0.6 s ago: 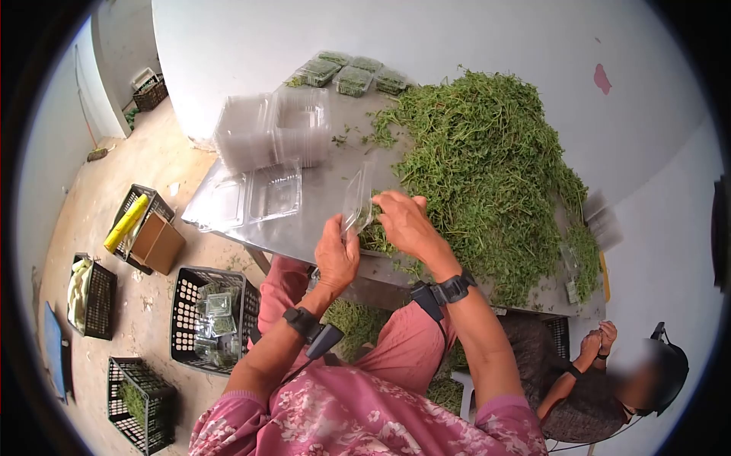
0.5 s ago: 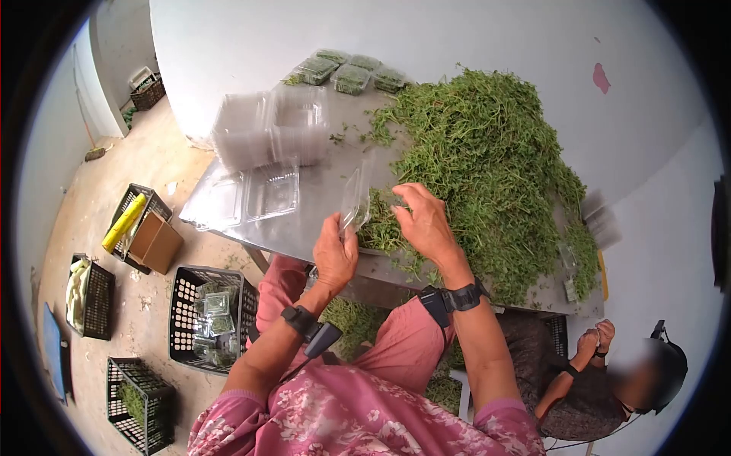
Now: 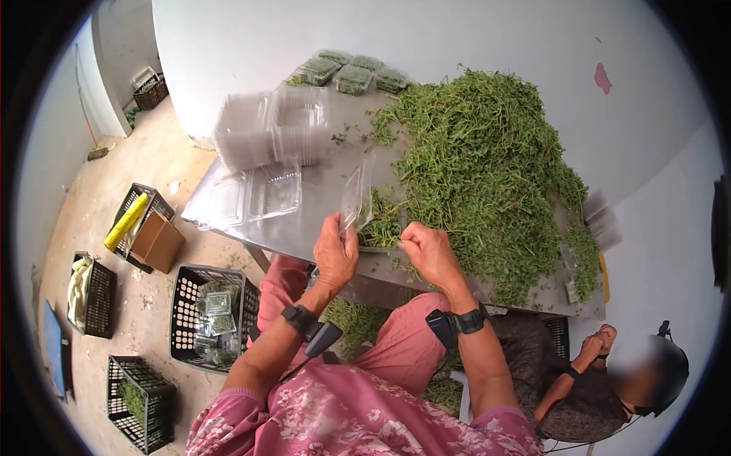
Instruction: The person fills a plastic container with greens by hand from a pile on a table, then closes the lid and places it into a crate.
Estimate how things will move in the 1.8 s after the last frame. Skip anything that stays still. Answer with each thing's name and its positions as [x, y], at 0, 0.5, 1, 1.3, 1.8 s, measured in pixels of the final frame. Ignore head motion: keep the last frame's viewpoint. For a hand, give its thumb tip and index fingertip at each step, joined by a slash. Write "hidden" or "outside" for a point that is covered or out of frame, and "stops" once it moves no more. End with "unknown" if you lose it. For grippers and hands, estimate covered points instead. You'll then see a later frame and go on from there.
small bunch of greens: hidden hidden hidden [466, 227] [477, 206]
right hand: [402, 244]/[409, 243] [392, 240]/[392, 243] [453, 237]/[465, 203] [462, 237]/[467, 217] [473, 209]/[480, 206]

